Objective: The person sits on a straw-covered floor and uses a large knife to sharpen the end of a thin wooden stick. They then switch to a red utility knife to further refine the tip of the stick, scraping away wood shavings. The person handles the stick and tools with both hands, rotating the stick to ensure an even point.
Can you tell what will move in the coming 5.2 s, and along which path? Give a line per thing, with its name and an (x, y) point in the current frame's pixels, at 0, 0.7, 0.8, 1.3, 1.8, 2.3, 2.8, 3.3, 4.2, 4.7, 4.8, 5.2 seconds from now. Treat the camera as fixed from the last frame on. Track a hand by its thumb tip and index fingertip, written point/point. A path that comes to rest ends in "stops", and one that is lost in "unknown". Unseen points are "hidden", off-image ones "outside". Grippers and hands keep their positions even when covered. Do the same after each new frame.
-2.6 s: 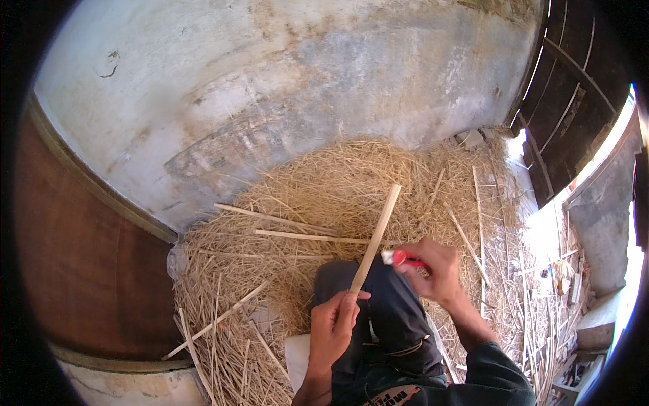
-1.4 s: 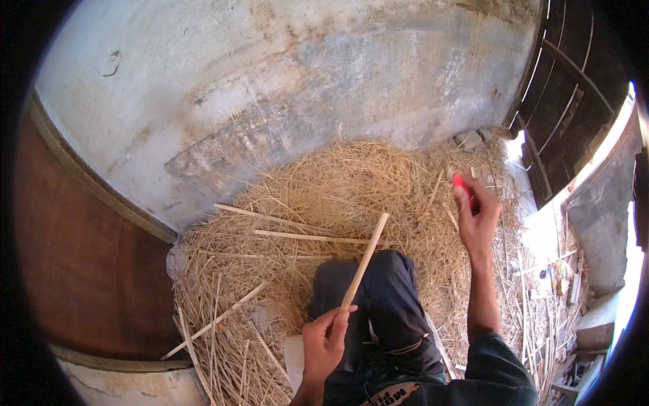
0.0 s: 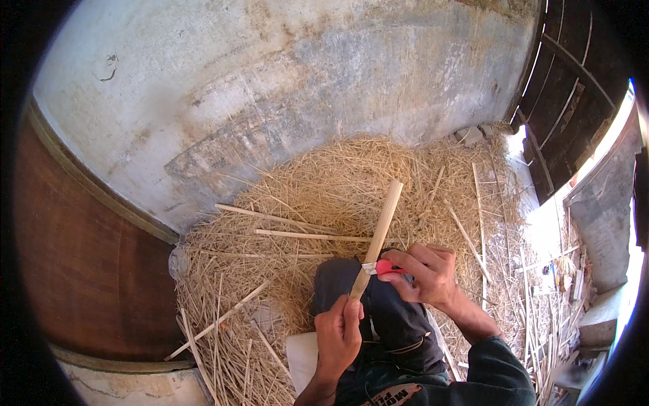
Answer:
red utility knife: (390, 267) (393, 269) (386, 277) (392, 265) (429, 227) (382, 279) (456, 185) (390, 278) (473, 180) (391, 279) (390, 275) (435, 217)
thin shaved bamboo stick: (373, 252) (368, 253) (370, 250) (371, 255) (371, 263) (373, 249) (395, 288) (383, 254) (382, 287) (383, 255) (381, 253) (387, 274)
left hand: (355, 298)/(359, 315) (347, 297)/(355, 316) (349, 294)/(358, 314) (352, 300)/(358, 321) (349, 302)/(354, 321) (356, 292)/(357, 307) (365, 320)/(367, 332) (357, 296)/(363, 315) (360, 324)/(359, 333) (363, 299)/(360, 310) (362, 298)/(360, 309) (364, 315)/(362, 325)
right hand: (382, 277)/(389, 261) (387, 275)/(392, 258) (378, 286)/(384, 267) (385, 271)/(393, 255) (418, 230)/(420, 220) (374, 289)/(381, 270) (443, 191)/(446, 183) (381, 289)/(388, 270) (459, 185)/(460, 178) (383, 288)/(389, 272) (384, 285)/(389, 269) (424, 223)/(429, 213)

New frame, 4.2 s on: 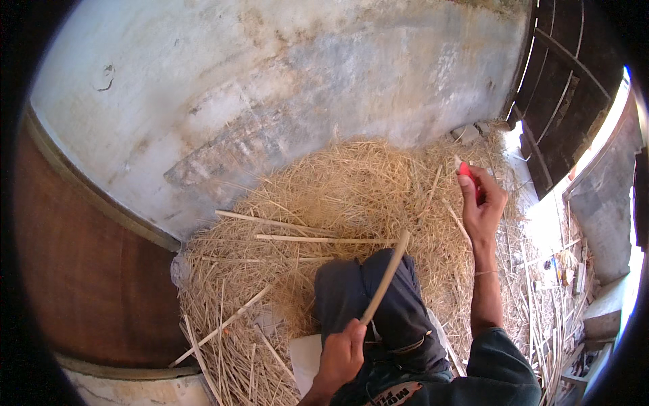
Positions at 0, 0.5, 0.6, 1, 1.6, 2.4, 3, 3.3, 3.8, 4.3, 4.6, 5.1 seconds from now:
red utility knife: (469, 179) (390, 279) (389, 275) (432, 217) (389, 278) (426, 220) (451, 258) (452, 296) (463, 312) (452, 294) (458, 278) (470, 257)
thin shaved bamboo stick: (382, 287) (382, 256) (380, 253) (386, 274) (380, 257) (380, 277) (286, 272) (262, 270) (262, 268) (247, 275) (266, 273) (266, 273)
left hand: (361, 324)/(360, 333) (362, 299)/(360, 310) (362, 298)/(360, 309) (364, 315)/(363, 325) (361, 299)/(359, 310) (361, 315)/(358, 324) (290, 283)/(297, 293) (262, 264)/(270, 259) (260, 261)/(259, 255) (251, 272)/(246, 271) (259, 279)/(249, 275) (261, 266)/(260, 259)
right hand: (456, 184)/(456, 177) (383, 287)/(388, 271) (383, 285)/(388, 269) (421, 223)/(426, 212) (382, 286)/(387, 271) (418, 223)/(420, 215) (448, 259)/(454, 259) (447, 296)/(453, 298) (456, 303)/(459, 307) (447, 293)/(449, 296) (456, 280)/(457, 282) (463, 260)/(467, 262)

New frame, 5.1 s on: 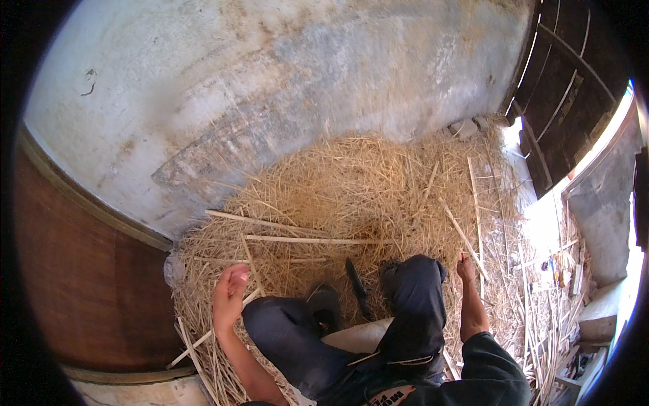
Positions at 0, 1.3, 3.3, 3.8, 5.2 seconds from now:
red utility knife: (463, 257) (461, 240) (430, 172) (426, 202) (415, 248)
wider rough bamboo stick: (464, 240) (455, 227) (385, 173) (266, 188) (275, 172)
left hand: (245, 277)/(245, 269) (290, 284)/(287, 280) (309, 233)/(294, 214) (255, 248)/(257, 247) (371, 245)/(358, 218)
right hand: (456, 260)/(461, 261) (453, 247)/(465, 234) (423, 150)/(421, 150) (435, 203)/(435, 201) (389, 258)/(384, 239)

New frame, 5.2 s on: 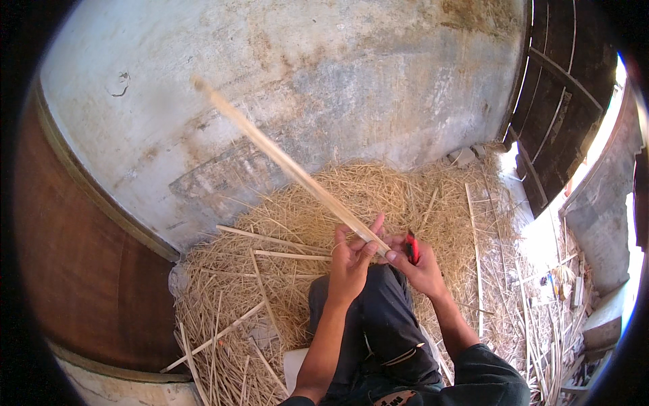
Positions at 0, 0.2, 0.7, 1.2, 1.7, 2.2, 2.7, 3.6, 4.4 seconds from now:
red utility knife: (412, 248) (427, 248) (459, 239) (461, 236) (454, 236) (455, 234) (453, 230) (449, 230) (470, 238)
wider rough bamboo stick: (299, 175) (309, 220) (336, 202) (333, 235) (359, 251) (391, 266) (393, 264) (391, 254) (237, 263)
left hand: (374, 241)/(363, 220) (368, 245)/(373, 238) (292, 260)/(269, 244) (272, 259)/(247, 232) (295, 294)/(290, 288) (328, 321)/(331, 318) (319, 315)/(335, 329) (336, 319)/(333, 327) (248, 288)/(265, 294)
right hand: (389, 255)/(385, 240) (403, 248)/(398, 245) (449, 228)/(443, 233) (450, 228)/(447, 235) (452, 222)/(445, 205) (443, 227)/(433, 217) (437, 226)/(435, 215) (430, 222)/(430, 224) (464, 218)/(462, 219)

